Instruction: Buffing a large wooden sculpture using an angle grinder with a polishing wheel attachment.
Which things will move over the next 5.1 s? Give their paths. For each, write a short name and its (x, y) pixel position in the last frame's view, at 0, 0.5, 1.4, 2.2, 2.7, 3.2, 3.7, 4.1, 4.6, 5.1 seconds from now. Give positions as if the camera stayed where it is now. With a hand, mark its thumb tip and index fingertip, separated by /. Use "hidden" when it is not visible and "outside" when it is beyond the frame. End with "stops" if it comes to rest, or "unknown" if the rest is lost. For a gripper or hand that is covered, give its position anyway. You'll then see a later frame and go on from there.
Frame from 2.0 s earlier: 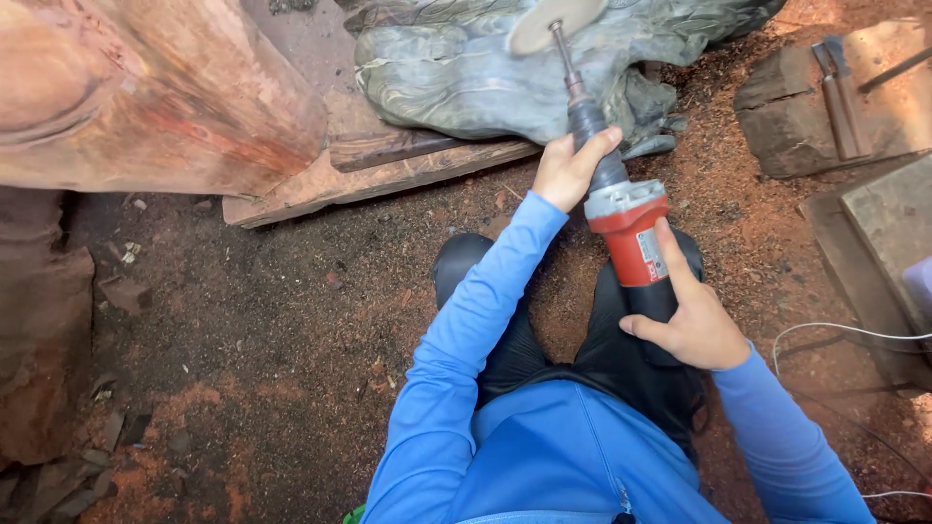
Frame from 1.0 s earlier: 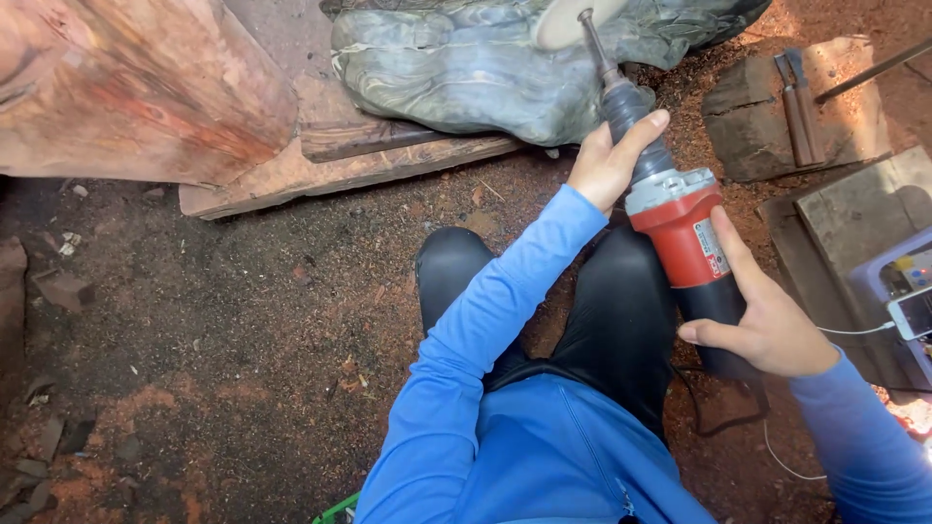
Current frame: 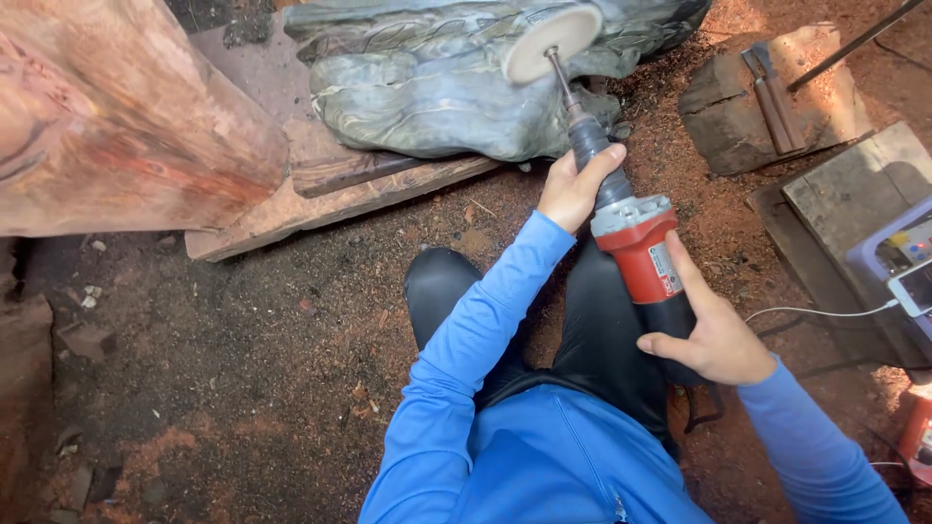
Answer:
red and black grinder with polishing wheel: (633, 226) (611, 233) (608, 229) (628, 250) (650, 250) (648, 265) (583, 223) (558, 213) (602, 210) (620, 216)
left hand: (615, 154)/(615, 162) (613, 162)/(610, 156) (630, 162)/(613, 167) (636, 184)/(613, 191) (660, 186)/(625, 189) (696, 213)/(653, 191) (613, 166)/(580, 171) (580, 147)/(544, 132) (627, 145)/(597, 135) (639, 147)/(601, 140)
right hand: (648, 350)/(672, 236) (603, 345)/(643, 241) (585, 339)/(640, 244) (627, 364)/(664, 264) (660, 364)/(688, 259) (613, 367)/(680, 283) (555, 326)/(615, 241) (547, 323)/(586, 233) (574, 312)/(636, 228) (598, 328)/(651, 233)

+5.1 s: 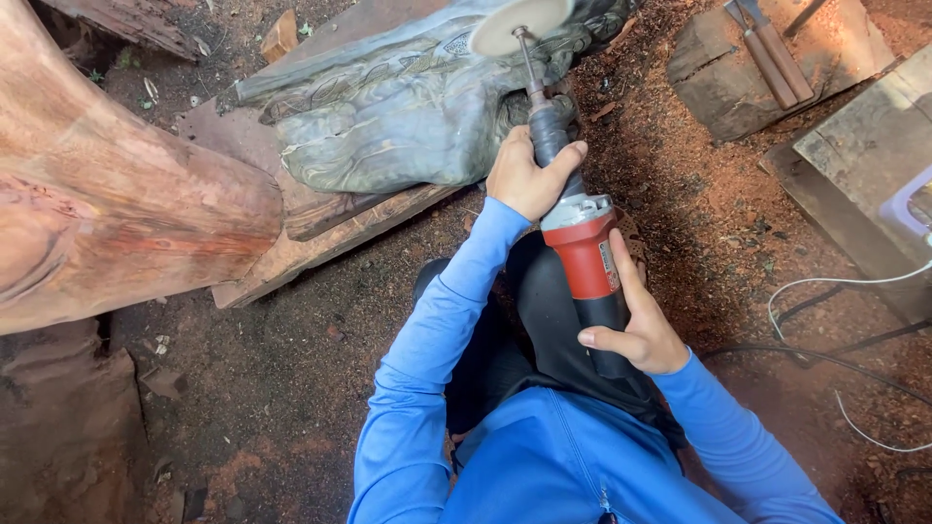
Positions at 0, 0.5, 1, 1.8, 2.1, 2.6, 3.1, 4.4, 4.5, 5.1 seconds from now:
red and black grinder with polishing wheel: (578, 220) (548, 204) (511, 198) (445, 205) (437, 201) (435, 202) (414, 209) (312, 222) (312, 223) (335, 242)
left hand: (580, 148)/(547, 145) (562, 132)/(529, 116) (511, 130)/(503, 141) (422, 141)/(426, 140) (409, 138)/(417, 134) (409, 138)/(419, 140) (388, 145)/(396, 147) (273, 164)/(298, 164) (274, 162)/(299, 163) (312, 184)/(317, 186)
right hand: (577, 338)/(614, 231) (541, 316)/(587, 218) (521, 310)/(552, 209) (479, 318)/(476, 211) (471, 313)/(468, 207) (465, 313)/(467, 203) (454, 314)/(446, 207) (358, 318)/(324, 217) (356, 319)/(323, 218) (358, 334)/(356, 245)

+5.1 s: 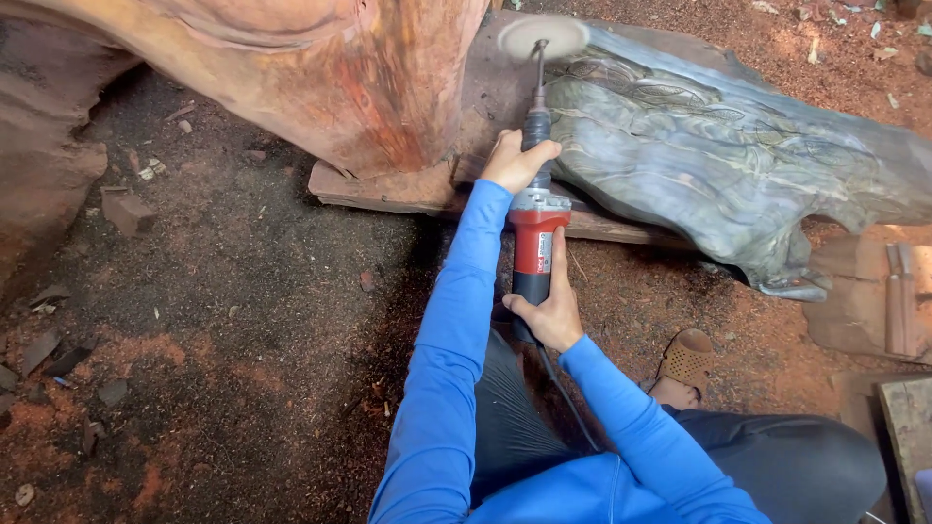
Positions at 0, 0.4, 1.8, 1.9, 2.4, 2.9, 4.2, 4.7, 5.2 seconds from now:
red and black grinder with polishing wheel: (539, 208) (536, 215) (538, 223) (540, 222) (540, 223) (536, 232) (594, 256) (586, 241) (571, 213)
left hand: (561, 151)/(545, 153) (559, 158)/(546, 160) (553, 168)/(536, 166) (554, 167)/(539, 165) (554, 167)/(538, 168) (538, 175)/(531, 189) (573, 199)/(572, 220) (553, 194)/(561, 205) (536, 168)/(550, 175)
right hand: (504, 296)/(563, 226) (499, 296)/(562, 233) (520, 308)/(566, 232) (521, 308)/(567, 232) (524, 312)/(569, 232) (526, 324)/(560, 238) (619, 345)/(615, 258) (625, 327)/(611, 244) (611, 300)/(593, 216)

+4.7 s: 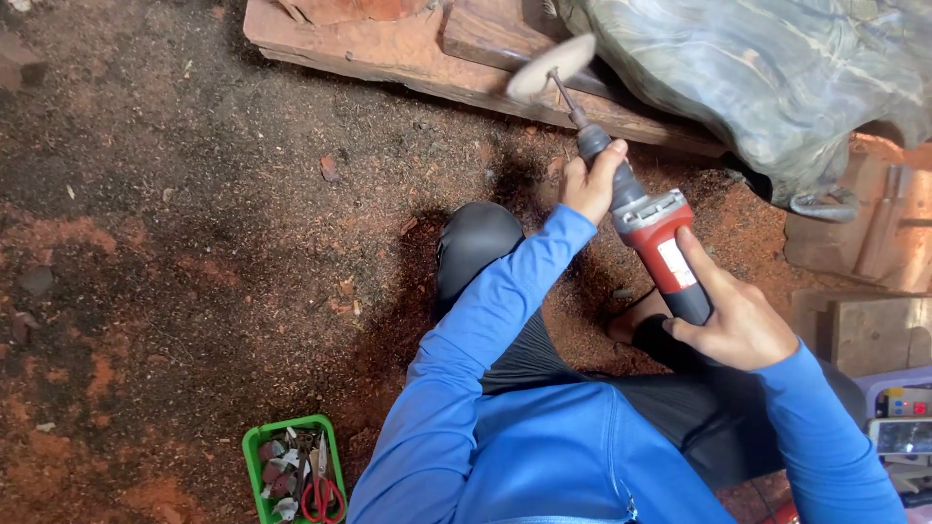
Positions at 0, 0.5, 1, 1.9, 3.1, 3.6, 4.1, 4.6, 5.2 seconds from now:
red and black grinder with polishing wheel: (651, 218) (643, 182) (652, 167) (655, 189) (668, 237) (664, 232) (663, 224) (659, 219) (673, 239)
left hand: (621, 148)/(621, 159) (608, 109)/(619, 118) (612, 90)/(622, 69) (615, 106)/(639, 90) (636, 161)/(657, 142) (634, 157)/(655, 133) (631, 148)/(656, 123) (628, 146)/(647, 126) (637, 171)/(662, 140)
right hand: (680, 332)/(686, 231) (674, 303)/(676, 193) (680, 303)/(691, 182) (682, 324)/(701, 208) (680, 368)/(706, 264) (673, 355)/(698, 254) (677, 346)/(696, 244) (677, 340)/(690, 237) (691, 360)/(706, 264)

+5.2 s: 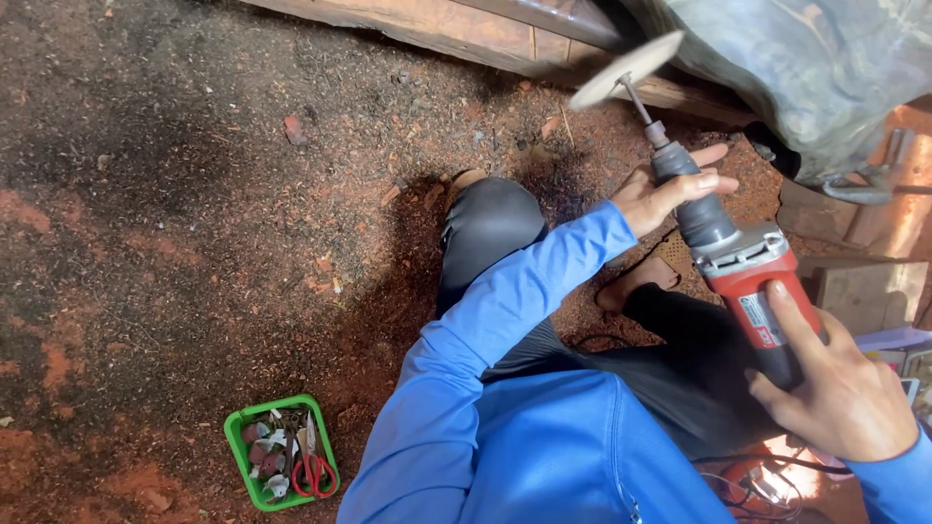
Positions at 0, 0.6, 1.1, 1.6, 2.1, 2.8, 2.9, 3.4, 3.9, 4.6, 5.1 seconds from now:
red and black grinder with polishing wheel: (741, 258) (728, 231) (715, 197) (724, 188) (735, 184) (751, 213) (758, 224) (701, 241) (723, 353) (764, 328) (766, 331)
left hand: (704, 186)/(721, 147) (692, 152)/(704, 121) (670, 118)/(701, 98) (668, 111)/(702, 97) (675, 106)/(713, 108) (699, 142)/(727, 125) (702, 153)/(732, 137) (719, 169)/(716, 147) (751, 306)/(753, 286) (814, 274)/(802, 253) (817, 285)/(789, 257)
right hand: (764, 384)/(781, 284) (754, 363)/(766, 257) (753, 338)/(752, 224) (777, 323)/(768, 205) (798, 321)/(781, 202) (813, 339)/(795, 232) (815, 362)/(804, 245) (664, 355)/(733, 257) (668, 442)/(731, 373) (694, 416)/(777, 349) (693, 416)/(782, 354)

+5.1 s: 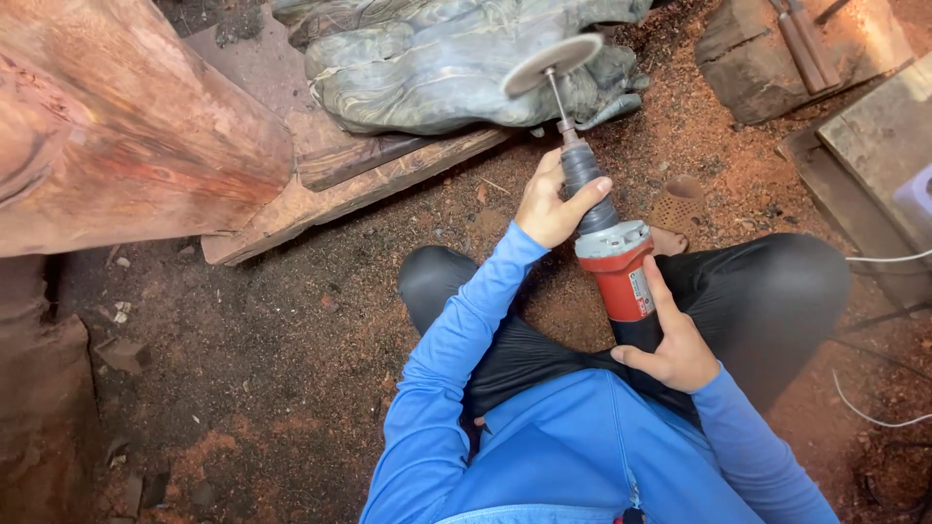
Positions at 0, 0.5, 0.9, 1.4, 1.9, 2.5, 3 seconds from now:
red and black grinder with polishing wheel: (613, 246) (625, 241) (622, 246) (641, 251) (660, 240) (654, 234) (634, 237)
left hand: (610, 186)/(595, 173) (622, 181)/(604, 171) (613, 187)/(593, 180) (634, 190)/(608, 179) (648, 176)/(632, 172) (650, 170)/(632, 181) (621, 170)/(603, 169)
right hand: (608, 356)/(648, 256) (622, 346)/(660, 249) (628, 351)/(657, 250) (650, 365)/(676, 256) (677, 365)/(700, 251) (674, 360)/(694, 246) (659, 356)/(681, 249)

